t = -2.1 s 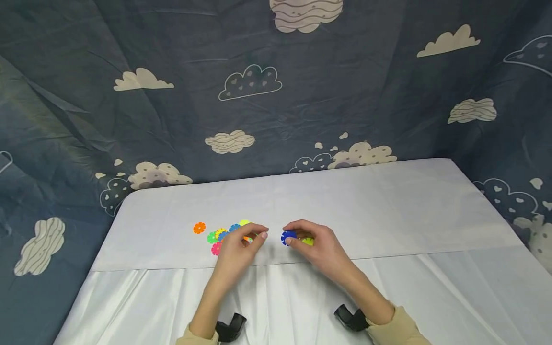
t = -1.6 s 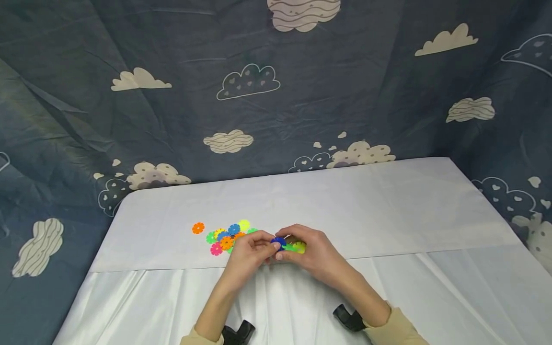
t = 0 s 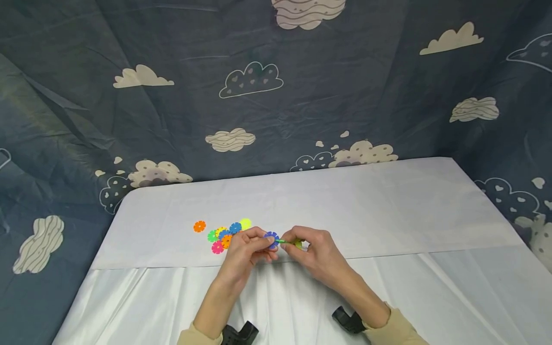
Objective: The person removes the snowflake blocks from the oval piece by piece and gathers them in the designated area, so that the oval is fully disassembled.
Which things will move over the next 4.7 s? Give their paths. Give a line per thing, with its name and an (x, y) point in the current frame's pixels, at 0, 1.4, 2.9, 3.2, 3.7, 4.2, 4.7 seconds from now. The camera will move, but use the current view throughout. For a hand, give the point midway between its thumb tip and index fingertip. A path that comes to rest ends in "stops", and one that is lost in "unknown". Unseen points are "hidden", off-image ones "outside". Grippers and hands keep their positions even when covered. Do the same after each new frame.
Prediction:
dark blue snowflake block: (271, 240) (253, 229) (250, 233) stops
green snowflake block: (284, 241) (286, 236) (277, 240) (277, 243) (276, 241) (274, 241) (239, 226)
left hand: (281, 239) (264, 231) (288, 241) (289, 244) (288, 243) (286, 245) (253, 224)

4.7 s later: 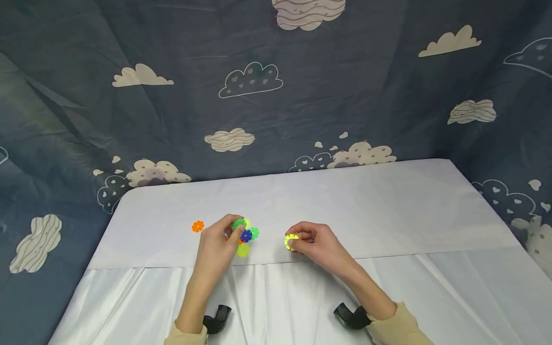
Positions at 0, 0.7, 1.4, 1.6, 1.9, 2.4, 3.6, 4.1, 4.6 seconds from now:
green snowflake block: (238, 225) (239, 246) stops
yellow snowflake block: (292, 241) (289, 241) (279, 244) (277, 245) (271, 240) (273, 241) (265, 239) (240, 230) hidden
white snowflake block: hidden hidden (291, 247) (289, 248) (285, 241) stops
dark blue snowflake block: (306, 245) (308, 244) (302, 247) (300, 247) (296, 241) (298, 244) (297, 245) (300, 239) (296, 238)
left hand: (252, 224) (249, 228) (289, 243) (288, 245) (282, 240) (284, 240) (274, 238) (251, 227) (271, 231)

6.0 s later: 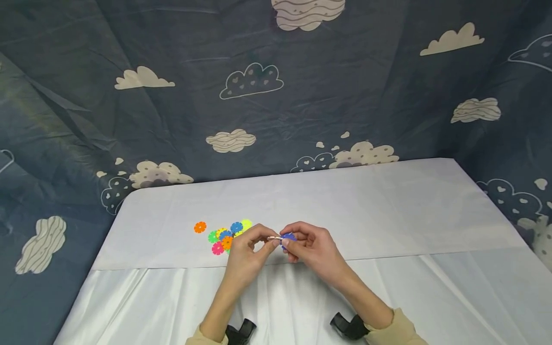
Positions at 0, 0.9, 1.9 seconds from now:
white snowflake block: (275, 238) (252, 232) (243, 238)
dark blue snowflake block: (288, 241) (292, 235) (274, 238)
left hand: (287, 240) (267, 230) (252, 233)

